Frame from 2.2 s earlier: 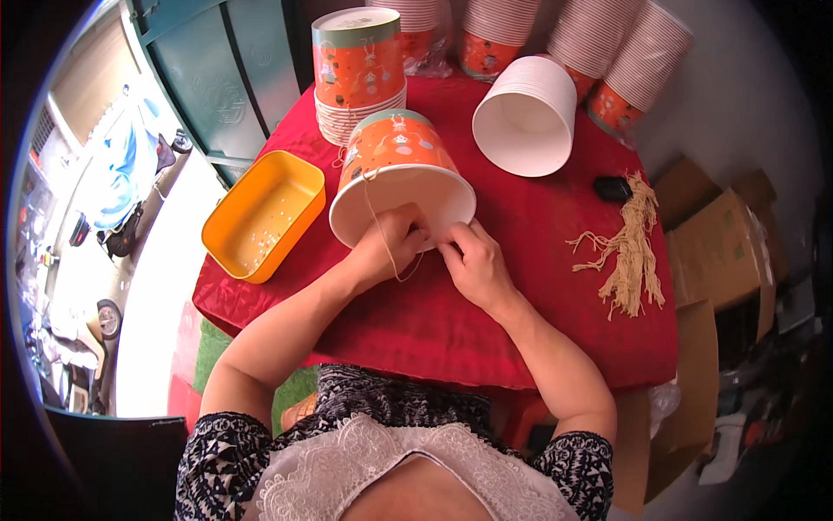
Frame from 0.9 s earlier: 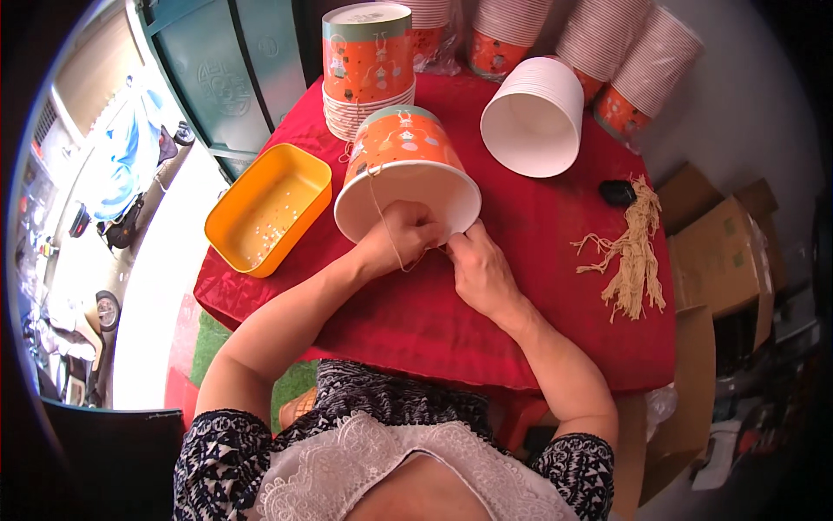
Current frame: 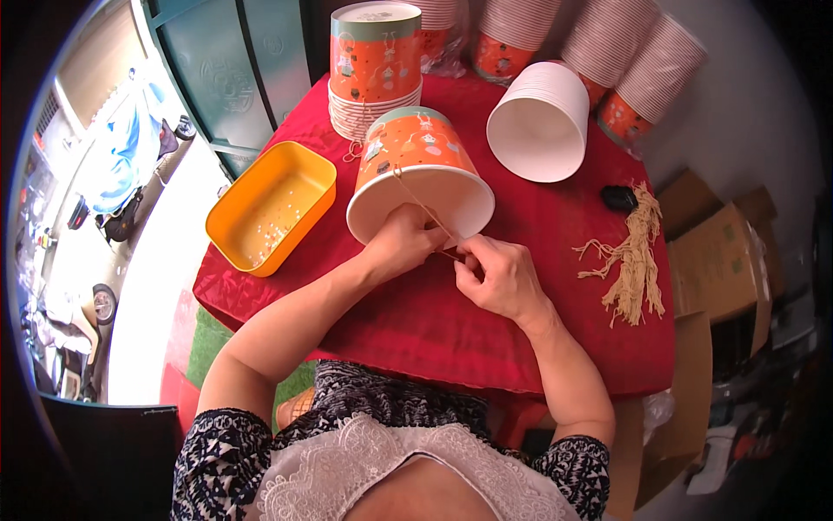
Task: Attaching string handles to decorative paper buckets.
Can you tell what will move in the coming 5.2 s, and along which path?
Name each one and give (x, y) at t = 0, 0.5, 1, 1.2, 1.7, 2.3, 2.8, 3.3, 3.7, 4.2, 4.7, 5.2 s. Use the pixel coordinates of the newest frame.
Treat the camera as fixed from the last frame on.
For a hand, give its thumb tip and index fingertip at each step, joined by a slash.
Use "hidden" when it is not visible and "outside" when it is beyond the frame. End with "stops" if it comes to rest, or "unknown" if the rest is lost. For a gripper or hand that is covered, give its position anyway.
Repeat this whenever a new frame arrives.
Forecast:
tan string: (431, 216) (431, 220) (423, 225) (422, 223) (428, 228) (421, 237) (420, 233) (422, 232) (422, 231) (428, 233) stops
left hand: (447, 233)/(441, 243) (449, 230)/(440, 242) (442, 246)/(442, 244) (444, 253)/(447, 246) (442, 246)/(441, 241) (449, 252)/(449, 250) (449, 248)/(446, 251) (449, 246)/(446, 250) (453, 243)/(448, 248) (453, 243)/(450, 249) (447, 237)/(447, 245) (440, 255)/(440, 252)
right hand: (467, 258)/(468, 254) (459, 263)/(459, 254) (461, 260)/(461, 253) (463, 256)/(464, 251) (461, 248)/(471, 258) (470, 247)/(468, 233) (468, 247)/(470, 247) (457, 260)/(463, 262) (465, 252)/(472, 241) (457, 255)/(461, 244) stops

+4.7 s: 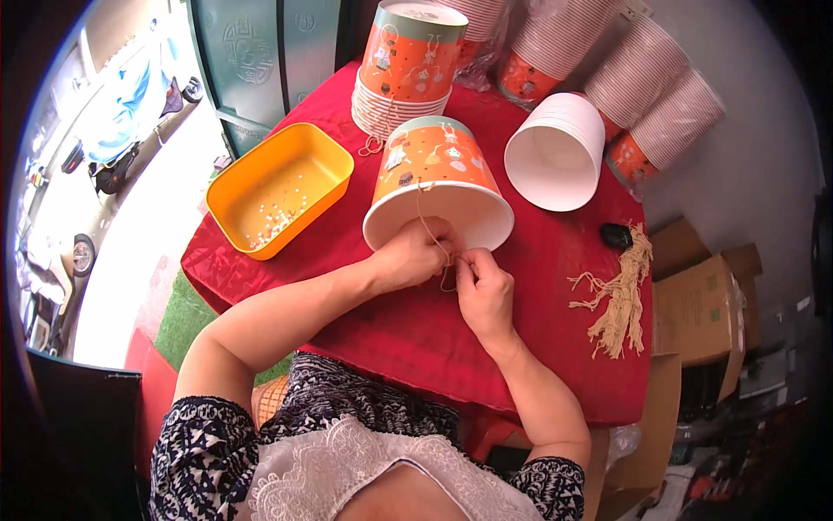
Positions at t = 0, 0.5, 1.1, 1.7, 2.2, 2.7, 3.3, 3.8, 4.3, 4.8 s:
orange patterned paper bucket: (436, 186) (434, 185) (433, 186) (434, 186) (438, 189) (432, 187) (426, 186) (424, 182) (472, 172) (440, 175)
tan string: (435, 241) (431, 243) (428, 245) (430, 245) (429, 250) (422, 243) (415, 235) (412, 217) (467, 237) (447, 247)
left hand: (451, 248)/(448, 256) (439, 265)/(440, 262) (440, 265)/(439, 264) (440, 258)/(442, 259) (436, 266)/(441, 267) (434, 262)/(434, 260) (429, 251)/(424, 252) (430, 247)/(425, 246) (414, 288)/(389, 294) (380, 187)/(403, 163)
right hand: (460, 260)/(463, 260) (458, 260)/(462, 262) (459, 262)/(460, 260) (459, 262)/(457, 261) (457, 262)/(454, 265) (455, 262)/(457, 262) (460, 273)/(466, 277) (461, 258)/(468, 270) (499, 233)/(485, 251) (508, 229)/(507, 230)

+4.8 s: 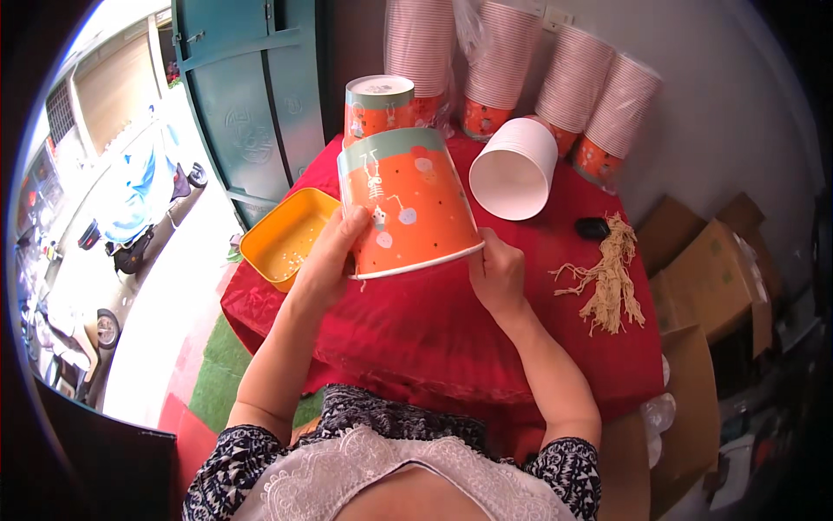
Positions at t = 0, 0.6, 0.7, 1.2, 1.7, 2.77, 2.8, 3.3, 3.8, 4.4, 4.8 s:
orange patterned paper bucket: (407, 203) (388, 201) (387, 201) (376, 198) (376, 206) (390, 191) (389, 190) (353, 181) (281, 82) (352, 58) (378, 76)
tan string: (436, 266) (417, 275) (418, 279) (407, 272) (405, 281) hidden hidden hidden hidden hidden hidden
left hand: (361, 211)/(381, 200) (337, 212)/(363, 201) (336, 214)/(363, 201) (314, 206)/(346, 203) (315, 207)/(344, 206) (350, 212)/(356, 192) (349, 213)/(355, 192) (361, 208)/(297, 188) (307, 99)/(228, 87) (375, 70)/(302, 50) (398, 90)/(327, 57)
right hand: (473, 235)/(474, 237) (447, 231)/(457, 245) (449, 230)/(457, 245) (446, 245)/(452, 248) (447, 251)/(452, 253) (366, 282)/(372, 271) (365, 282)/(371, 272) (361, 283)/(373, 296) (443, 267)/(447, 273) (447, 279)/(450, 284) (448, 279)/(450, 284)

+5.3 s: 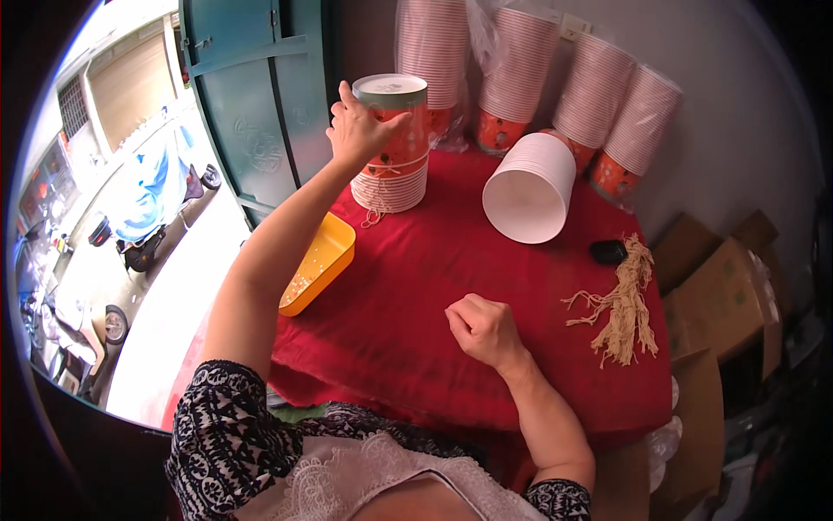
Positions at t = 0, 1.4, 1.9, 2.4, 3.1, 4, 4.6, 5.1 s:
orange patterned paper bucket: (526, 201) (526, 201) (526, 201) (526, 201) (526, 201) (526, 201) (523, 199) (512, 211)
left hand: (406, 123)/(341, 84) (381, 107)/(359, 93) (431, 91)/(413, 65) (441, 110)/(429, 88) (458, 173)/(454, 160) (454, 261)/(450, 263) stops
right hand: (455, 310)/(457, 315) (452, 312)/(459, 318) (454, 313)/(459, 317) (449, 316)/(457, 322) (450, 311)/(456, 314) (556, 217)/(563, 200) (565, 203)/(569, 197) (558, 215)/(562, 211)

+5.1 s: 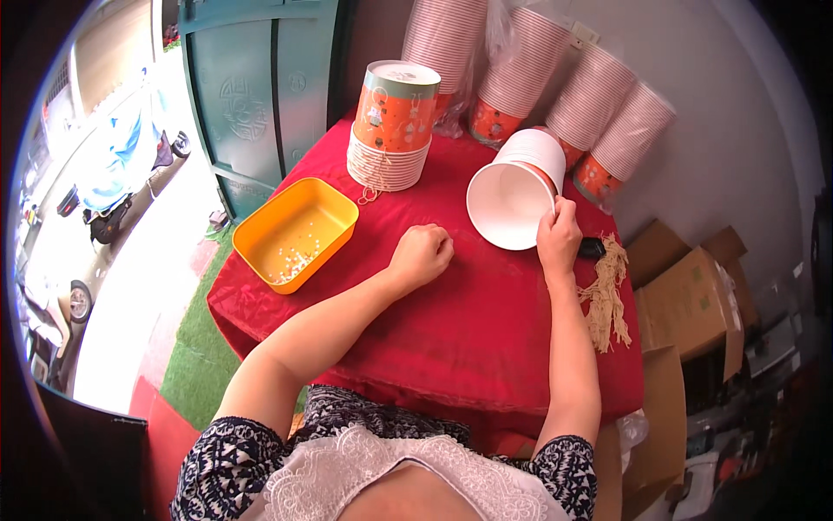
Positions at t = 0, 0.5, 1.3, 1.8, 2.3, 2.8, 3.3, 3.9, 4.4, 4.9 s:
orange patterned paper bucket: (512, 202) (499, 223) (480, 235) (481, 227) (478, 224) (482, 223) (482, 220) stops
left hand: (447, 243)/(442, 243) (423, 205)/(418, 192) (474, 259)/(470, 199) (462, 244)/(462, 191) (471, 266)/(473, 253) (473, 271)/(473, 261) (471, 269)/(470, 258) (469, 269)/(467, 256) stops
right hand: (553, 210)/(557, 207) (553, 222)/(556, 226) (542, 238)/(533, 234) (501, 263)/(491, 253) (493, 265)/(490, 256) (486, 269)/(487, 259) (482, 267)/(485, 257) (480, 267)/(484, 256) (477, 267)/(482, 265) (475, 267)/(479, 266)

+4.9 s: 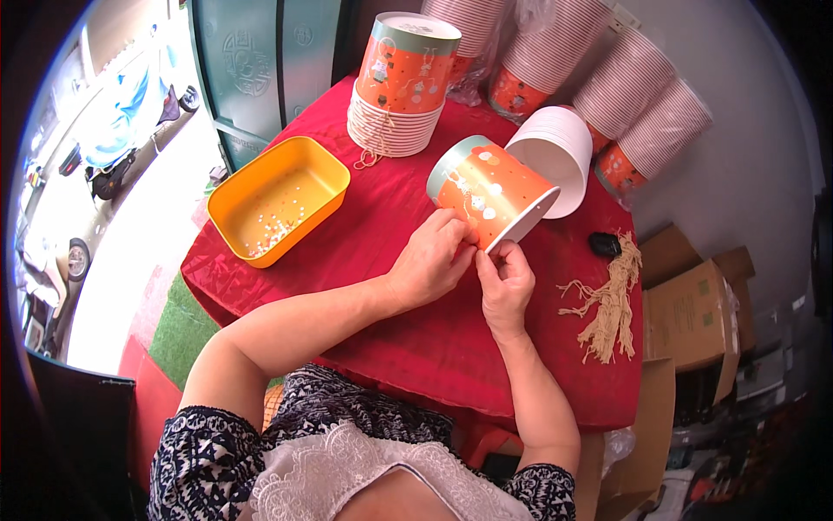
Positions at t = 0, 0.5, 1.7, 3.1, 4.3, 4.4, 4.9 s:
left hand: (467, 250)/(468, 237) (466, 249)/(467, 236) (466, 248)/(465, 240) (462, 243)/(458, 241) (312, 158)/(299, 157) (354, 163)/(351, 157) (454, 217)/(504, 213)
right hand: (478, 253)/(483, 252) (478, 253)/(484, 253) (473, 253)/(479, 253) (469, 254)/(475, 252) (581, 286)/(577, 283) (577, 290)/(572, 285) (554, 290)/(553, 281)

